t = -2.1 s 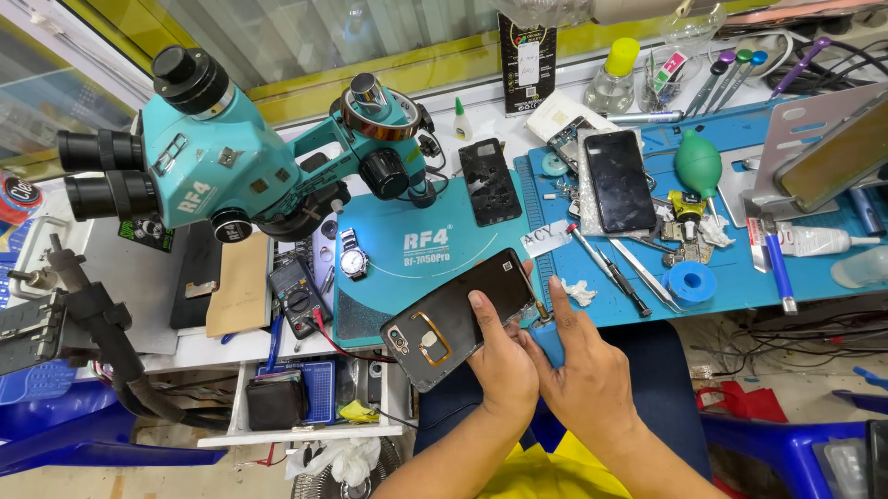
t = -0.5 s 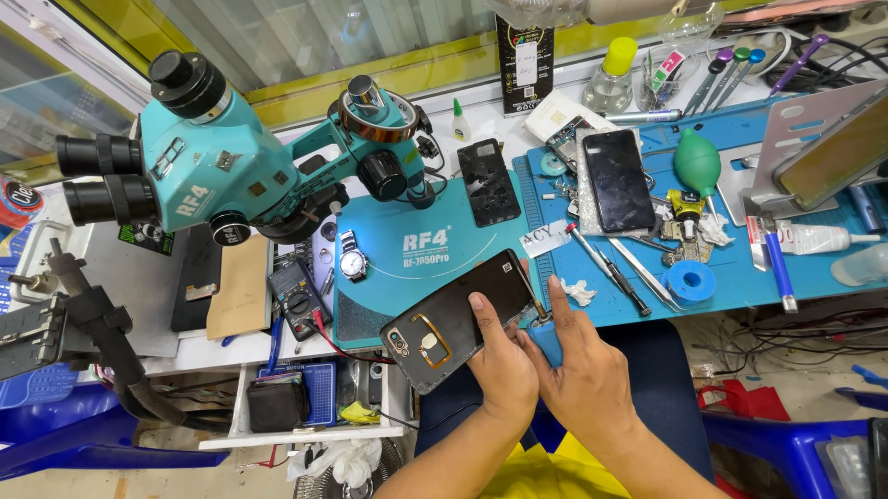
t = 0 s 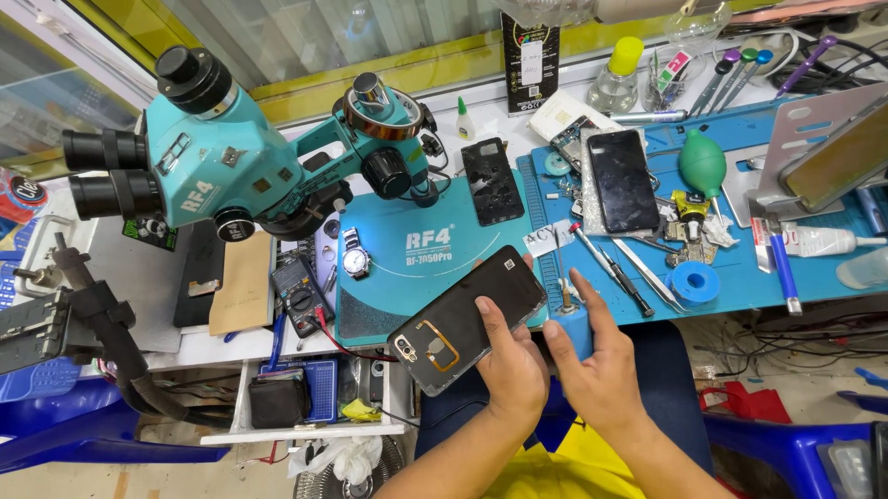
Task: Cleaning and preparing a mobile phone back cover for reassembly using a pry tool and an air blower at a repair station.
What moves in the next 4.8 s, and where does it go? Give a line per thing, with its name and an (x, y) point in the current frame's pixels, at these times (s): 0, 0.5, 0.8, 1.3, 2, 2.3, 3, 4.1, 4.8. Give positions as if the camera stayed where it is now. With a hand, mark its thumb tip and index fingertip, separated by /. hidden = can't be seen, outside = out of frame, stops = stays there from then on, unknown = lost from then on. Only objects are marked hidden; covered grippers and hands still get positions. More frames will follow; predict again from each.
black phone with gold ring holder: (466, 319) (569, 357) (566, 342) (509, 326) (507, 336) (508, 336) (520, 305) (531, 320) (527, 318)
blue rotary tool with metal tip: (574, 330) (646, 296) (612, 292) (618, 327) (618, 329) (618, 330) (607, 324) (591, 337) (586, 334)
left hand: (482, 306)/(471, 270) (580, 368)/(582, 338) (553, 305)/(570, 330) (511, 277)/(501, 326) (516, 291)/(491, 323) (517, 291)/(490, 323) (496, 270)/(501, 299) (507, 276)/(529, 280) (503, 276)/(527, 279)
right hand: (552, 325)/(573, 271) (609, 296)/(620, 237) (586, 305)/(589, 245) (594, 330)/(589, 278) (593, 340)/(591, 279) (593, 338)/(591, 279) (576, 331)/(597, 264) (561, 342)/(558, 281) (555, 340)/(560, 277)

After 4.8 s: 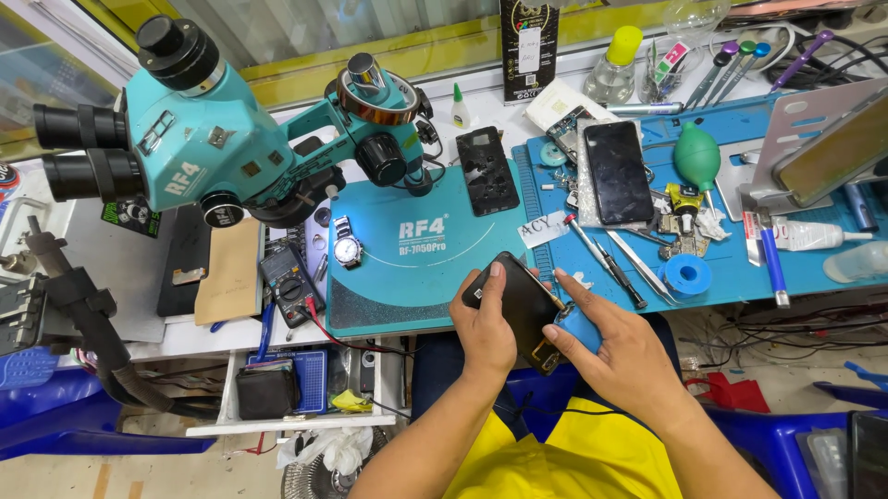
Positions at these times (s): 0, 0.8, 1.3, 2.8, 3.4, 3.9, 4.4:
black phone with gold ring holder: (522, 310) (517, 307) (517, 306) (529, 314) (533, 321) (542, 341) (514, 293)
blue rotary tool with metal tip: (580, 327) (586, 329) (582, 328) (596, 326) (589, 330) (620, 304) (612, 286)
left hand: (498, 268)/(522, 272) (487, 264)/(503, 281) (487, 262)/(505, 273) (539, 278)/(525, 285) (548, 287)/(533, 283) (523, 273)/(539, 324) (575, 285)/(587, 281)
right hand: (549, 332)/(555, 270) (558, 334)/(559, 271) (553, 336)/(560, 271) (567, 328)/(574, 264) (561, 336)/(564, 267) (583, 312)/(604, 265) (571, 281)/(604, 249)

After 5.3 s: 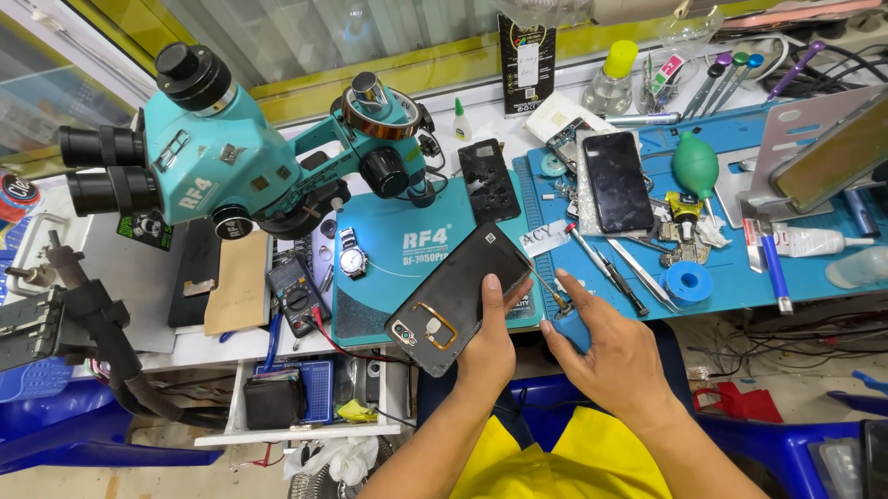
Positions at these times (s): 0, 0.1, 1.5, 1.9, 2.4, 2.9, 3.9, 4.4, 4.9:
black phone with gold ring holder: (458, 298) (450, 305) (455, 299) (456, 304) (514, 313) (557, 344) (516, 307) stops
blue rotary tool with metal tip: (573, 328) (589, 316) (581, 333) (574, 331) (622, 317) (634, 297) (566, 328) (562, 329) (576, 330)
left hand: (495, 284)/(517, 271) (489, 290)/(464, 261) (494, 284)/(495, 263) (494, 291)/(475, 265) (570, 333)/(546, 309) (578, 320)/(576, 340) (497, 269)/(508, 290) (494, 272)/(512, 275) (483, 270)/(485, 304)
right hand: (547, 329)/(561, 271) (562, 316)/(579, 260) (551, 332)/(578, 273) (547, 330)/(570, 272) (587, 313)/(605, 261) (595, 307)/(609, 250) (539, 334)/(552, 271) (534, 333)/(546, 270) (548, 335)/(558, 271)

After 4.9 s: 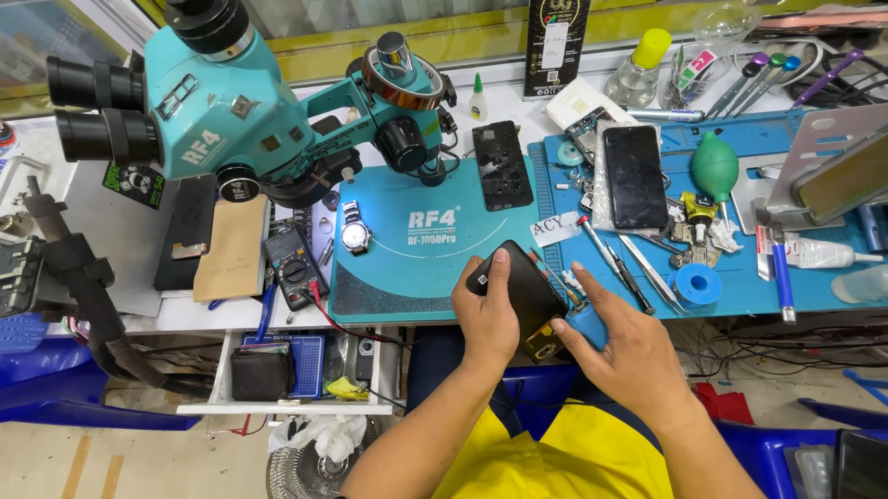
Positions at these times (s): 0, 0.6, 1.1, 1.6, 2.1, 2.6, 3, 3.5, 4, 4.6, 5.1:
black phone with gold ring holder: (524, 298) (527, 302) (521, 296) (520, 297) (515, 295) (528, 289) (536, 286) (517, 275) (519, 278) stops
blue rotary tool with metal tip: (588, 326) (580, 327) (589, 329) (585, 329) (627, 320) (620, 321) (626, 320) (615, 332) (606, 329) (624, 319) (608, 323)
left hand: (499, 257)/(497, 292) (502, 259)/(509, 284) (493, 249)/(513, 257) (492, 251)/(512, 260) (469, 255)/(484, 269) (524, 253)/(508, 251) (575, 294)/(557, 281) (555, 278)/(537, 256) (551, 289)/(536, 265) (547, 289)/(532, 269) (556, 287)/(543, 268)
right hand: (559, 328)/(574, 263) (553, 331)/(567, 267) (561, 335)/(568, 270) (559, 333)/(568, 268) (614, 305)/(611, 268) (626, 290)/(610, 267) (631, 287)/(615, 269) (591, 338)/(591, 282) (581, 332)/(586, 272) (592, 328)/(609, 262) (583, 323)/(591, 262)

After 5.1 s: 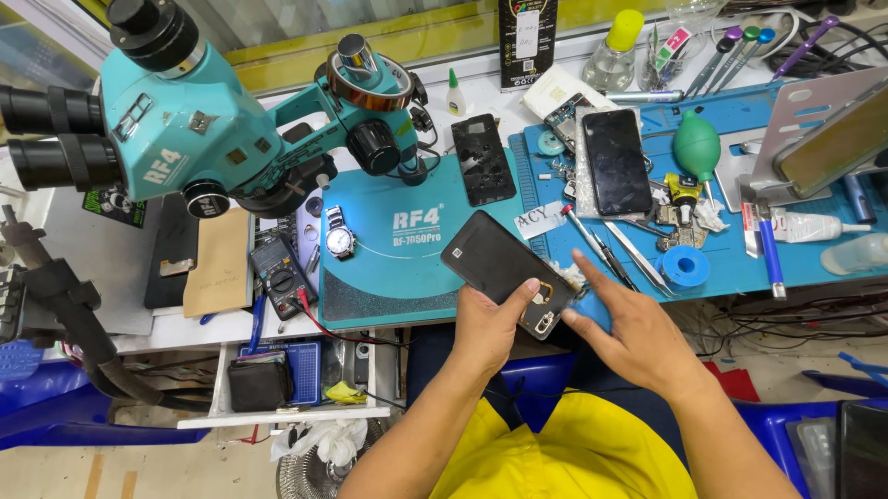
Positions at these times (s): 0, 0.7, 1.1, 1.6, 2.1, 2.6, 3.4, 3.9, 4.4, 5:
black phone with gold ring holder: (508, 274) (516, 282) (514, 279) (511, 280) (510, 276) (487, 266) (490, 267) (491, 269) (497, 272) (502, 278)
blue rotary tool with metal tip: (592, 312) (598, 320) (594, 315) (615, 304) (593, 317) (616, 319) (601, 319) (599, 322) (595, 317) (583, 312)
left hand: (539, 279)/(526, 261) (549, 290)/(533, 276) (547, 293)/(533, 274) (541, 288)/(528, 265) (539, 286)/(524, 263) (517, 271)/(500, 253) (520, 272)/(502, 252) (521, 274)/(502, 258) (526, 276)/(509, 258) (532, 286)/(520, 273)
right hand: (567, 314)/(572, 251) (570, 329)/(564, 264) (572, 320)/(569, 261) (592, 310)/(598, 248) (568, 326)/(571, 261) (590, 327)/(589, 263) (577, 325)/(581, 262) (578, 330)/(577, 267) (568, 324)/(576, 255) (560, 319)/(560, 253)

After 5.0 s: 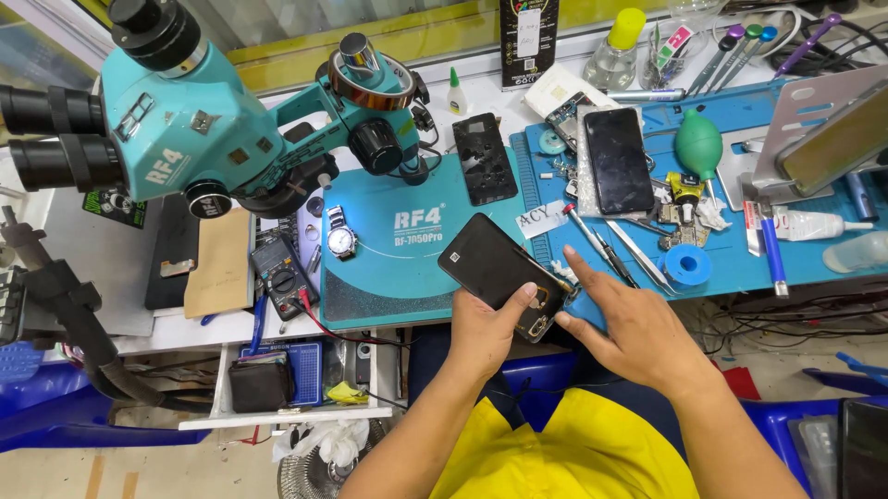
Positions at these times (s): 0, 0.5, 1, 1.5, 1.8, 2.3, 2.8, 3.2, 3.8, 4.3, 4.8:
black phone with gold ring holder: (504, 277) (492, 272) (478, 266) (472, 263) (476, 264) (493, 271) (494, 272) (502, 274) (532, 295) (544, 320) (547, 338)
blue rotary tool with metal tip: (586, 310) (603, 300) (603, 319) (634, 308) (607, 322) (620, 311) (597, 319) (647, 300) (615, 272) (657, 269) (651, 275)
left hand: (534, 285)/(521, 272) (521, 278)/(506, 257) (511, 269)/(491, 251) (499, 265)/(474, 243) (507, 265)/(491, 253) (524, 274)/(510, 260) (522, 276)/(507, 262) (480, 257)/(499, 258) (505, 258)/(537, 285) (560, 308)/(550, 294) (485, 262)/(545, 302)
right hand: (563, 318)/(562, 252) (581, 305)/(596, 237) (581, 326)/(581, 262) (606, 314)/(634, 246) (587, 326)/(587, 263) (598, 313)/(603, 247) (574, 321)/(577, 255) (607, 304)/(632, 247) (578, 275)/(600, 233) (619, 284)/(631, 235) (605, 282)/(630, 246)

